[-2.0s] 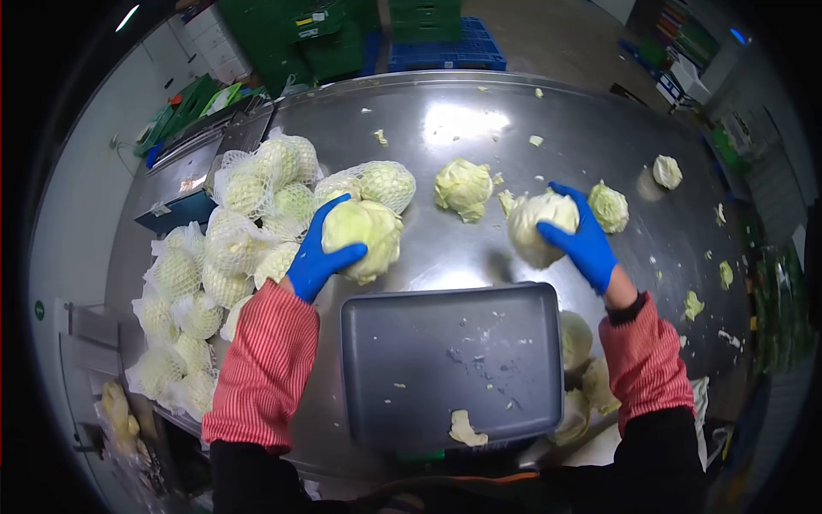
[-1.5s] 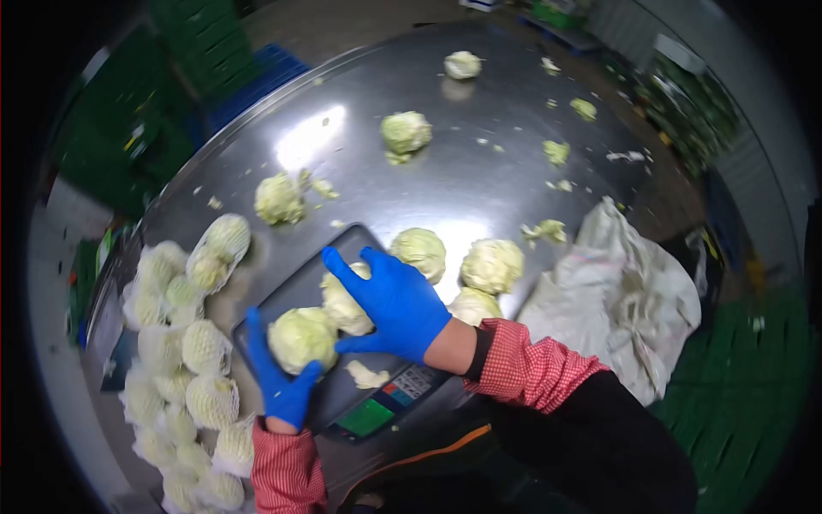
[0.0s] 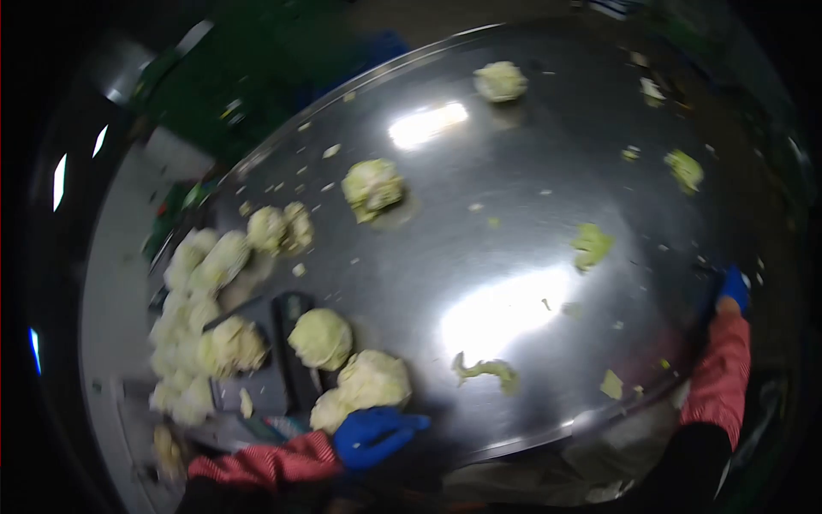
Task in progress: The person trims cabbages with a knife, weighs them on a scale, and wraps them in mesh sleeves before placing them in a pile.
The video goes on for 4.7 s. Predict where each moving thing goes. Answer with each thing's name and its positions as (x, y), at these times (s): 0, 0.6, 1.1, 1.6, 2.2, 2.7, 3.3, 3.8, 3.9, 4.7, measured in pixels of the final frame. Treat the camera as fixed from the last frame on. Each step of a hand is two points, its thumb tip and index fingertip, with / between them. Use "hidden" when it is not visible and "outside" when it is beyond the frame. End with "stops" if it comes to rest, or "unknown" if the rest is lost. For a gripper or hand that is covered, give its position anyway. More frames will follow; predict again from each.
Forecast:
light green cabbage: (213, 353) (213, 353) (213, 353) (204, 353) (388, 370) (468, 337) (472, 335) (462, 342) (465, 341) (458, 364)
knife: (679, 285) (620, 297) (351, 366) (278, 380) (440, 367) (483, 353) (482, 327) (482, 306) (483, 306) (499, 306)
left hand: (406, 434)/(420, 422) (307, 457)/(312, 444) (189, 383)/(171, 363) (184, 357)/(190, 336) (379, 420)/(348, 329) (473, 357)/(442, 288) (476, 363)/(450, 289) (455, 370)/(453, 288) (454, 373)/(456, 292) (429, 410)/(446, 312)
right hand: (731, 266)/(729, 270) (607, 312)/(611, 297) (314, 386)/(324, 379) (248, 402)/(258, 392) (404, 376)/(411, 384) (495, 389)/(503, 372) (509, 345)/(519, 344) (480, 332)/(491, 324) (492, 328)/(503, 320) (497, 345)/(476, 336)

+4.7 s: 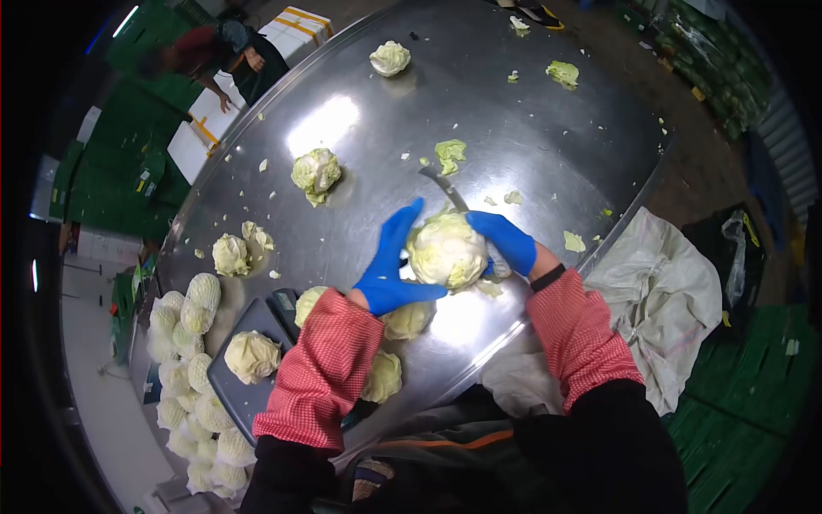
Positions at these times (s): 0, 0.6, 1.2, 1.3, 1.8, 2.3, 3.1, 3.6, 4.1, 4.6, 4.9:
light green cabbage: (447, 251) (466, 235) (468, 243) (468, 244) (473, 247) (451, 239) (425, 248) (432, 248) (442, 254) (451, 253) (444, 247)
knife: (456, 199) (481, 244) (478, 204) (472, 213) (491, 205) (503, 202) (529, 195) (491, 233) (454, 237) (528, 220) (504, 231)
left hand: (444, 289)/(423, 207) (486, 264)/(441, 213) (482, 268)/(449, 214) (481, 270)/(450, 217) (483, 280)/(458, 218) (419, 225)/(439, 211) (391, 230)/(443, 216) (395, 236)/(433, 225) (409, 234)/(450, 232) (439, 245)/(453, 229) (440, 243)/(454, 226)
right hand: (468, 214)/(450, 224) (506, 268)/(505, 265) (481, 226)/(486, 226) (482, 232)/(487, 233) (500, 231)/(503, 227) (459, 249)/(487, 193) (507, 224)/(512, 218) (488, 265)/(490, 260) (474, 273)/(470, 223) (518, 229)/(521, 210) (491, 265)/(493, 229)

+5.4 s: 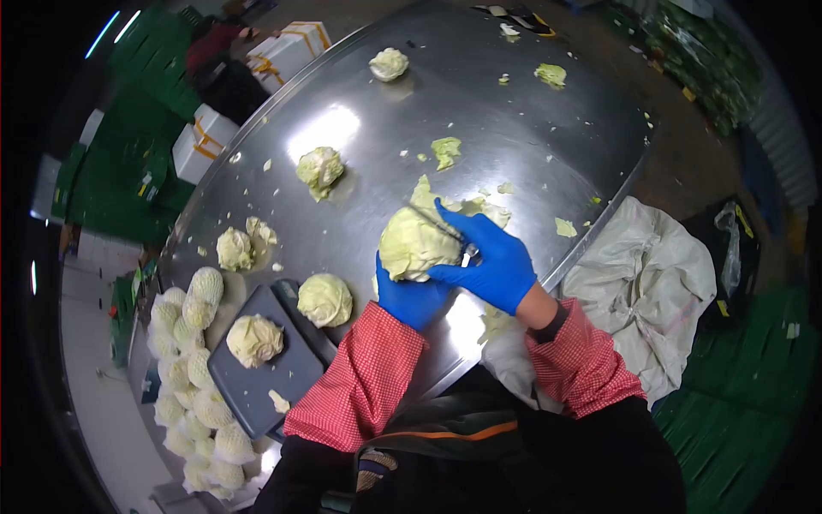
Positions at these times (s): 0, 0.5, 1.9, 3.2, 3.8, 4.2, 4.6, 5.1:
light green cabbage: (419, 244) (382, 274) (232, 381) (239, 375) stops
pale whitish cabbage: (256, 339) (256, 339) (253, 329) (450, 215) (458, 213) (453, 222) (414, 205) (401, 244)
knife: (439, 225) (481, 250) hidden (461, 204) (477, 188) (486, 178) (466, 187) (425, 207)
left hand: (405, 234)/(437, 216) (355, 278)/(388, 259) (233, 396)/(206, 381) (460, 236)/(428, 192) (464, 244)/(436, 196) (460, 242)/(436, 192) (379, 202)/(413, 195) (351, 245)/(398, 231)
right hand: (438, 272)/(445, 208) (455, 254)/(458, 245) (240, 339)/(241, 303) (481, 220)/(484, 216) (487, 208)/(494, 209) (492, 196)/(495, 195) (476, 204)/(499, 165) (417, 254)/(431, 205)

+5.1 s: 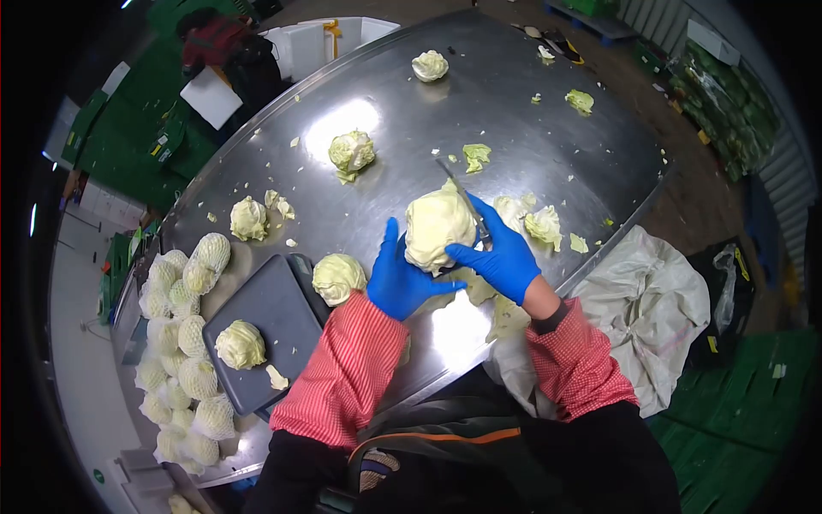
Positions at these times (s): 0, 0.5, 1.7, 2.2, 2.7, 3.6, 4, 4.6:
pale whitish cabbage: (439, 230) (417, 260) (262, 304) stops
knife: (465, 199) hidden (446, 252) stops
bundle of white mesh sleeves: hidden hidden hidden hidden (579, 329) (611, 270) (473, 252) (500, 292)
white woven sack: (638, 308) (638, 308) (638, 308) (616, 342) (626, 334) (638, 304) stops
left hand: (393, 222)/(437, 218) (373, 249)/(408, 241) (284, 317)/(254, 272) (583, 365)/(594, 350) (541, 346)/(542, 337) (535, 263)/(540, 249) (434, 236)/(436, 236) (393, 239)/(387, 235)
right hand: (458, 239)/(473, 197) (418, 278)/(436, 223) (504, 278)/(521, 249) (515, 356)/(515, 342) (557, 328)/(570, 335) (616, 284)/(629, 241) (472, 226)/(479, 165) (481, 211)/(490, 179)

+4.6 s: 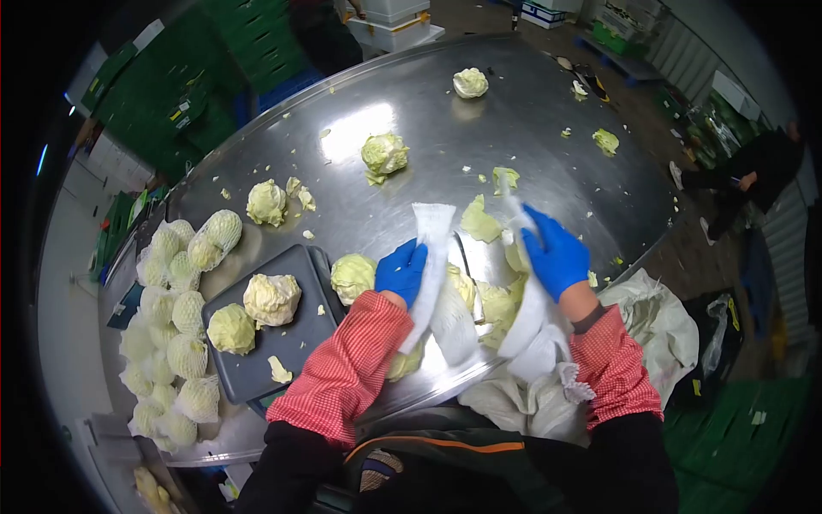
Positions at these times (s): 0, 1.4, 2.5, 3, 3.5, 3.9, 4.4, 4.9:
bundle of white mesh sleeves: (527, 315) (491, 267) stops
white mesh sleeve: (428, 263) (307, 386) (263, 311) (238, 395) hidden hidden hidden hidden
white mesh sleeve: hidden hidden hidden (421, 316) (421, 316) (393, 338) (296, 402) (309, 375)
left hand: (425, 250)/(417, 244) (292, 390)/(316, 381) (230, 322)/(246, 320) (204, 379)/(214, 373) (262, 457)/(272, 469) (372, 328)/(364, 289) (286, 331)/(307, 323) (320, 392)/(315, 372)
right hand: (519, 237)/(530, 208) (317, 363)/(306, 355) (265, 264)/(283, 268) (246, 374)/(233, 332) (447, 280)/(445, 238) (378, 307)/(382, 276) (288, 340)/(291, 328) (296, 361)/(288, 356)

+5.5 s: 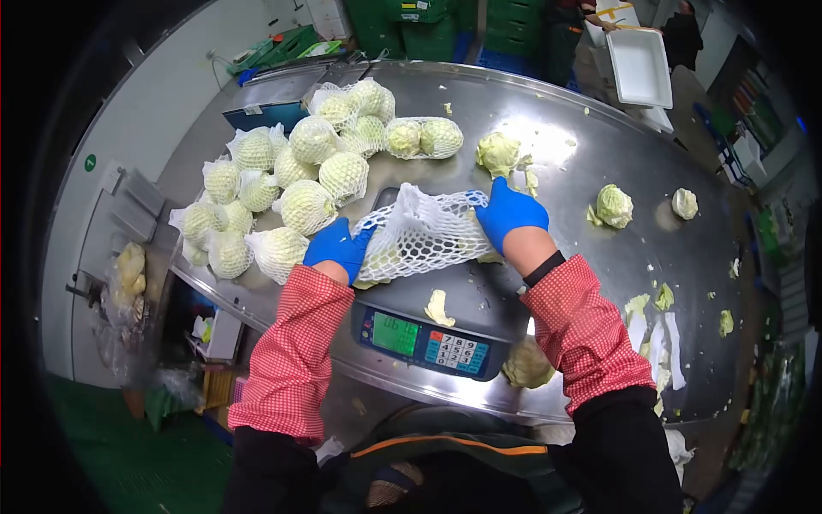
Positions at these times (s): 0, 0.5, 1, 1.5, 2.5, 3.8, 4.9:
light green cabbage: (374, 261) (414, 287) (416, 290) (403, 315) (428, 215) (393, 162) (462, 165)
pale whitish cabbage: (473, 234) (477, 251) (475, 268) (509, 299) (487, 220) (425, 170) (485, 171)
white mesh sleeve: (421, 234) (443, 261) (440, 273) (454, 307) (458, 220) (411, 168) (475, 168)
leafy green cabbage: (498, 153) (498, 153) (498, 153) (498, 153) (498, 153) (498, 153) (509, 234)
left hand: (366, 226)/(342, 218) (392, 257)/(386, 254) (389, 268)/(391, 268) (397, 263)/(422, 269) (432, 250)/(451, 262) (393, 159)/(372, 158) (456, 202)/(465, 196)
right hand: (483, 208)/(504, 192) (497, 221)/(498, 217) (487, 254)/(482, 252) (525, 259)/(501, 256) (502, 243)/(473, 258) (433, 161)/(451, 143) (547, 254)/(577, 210)

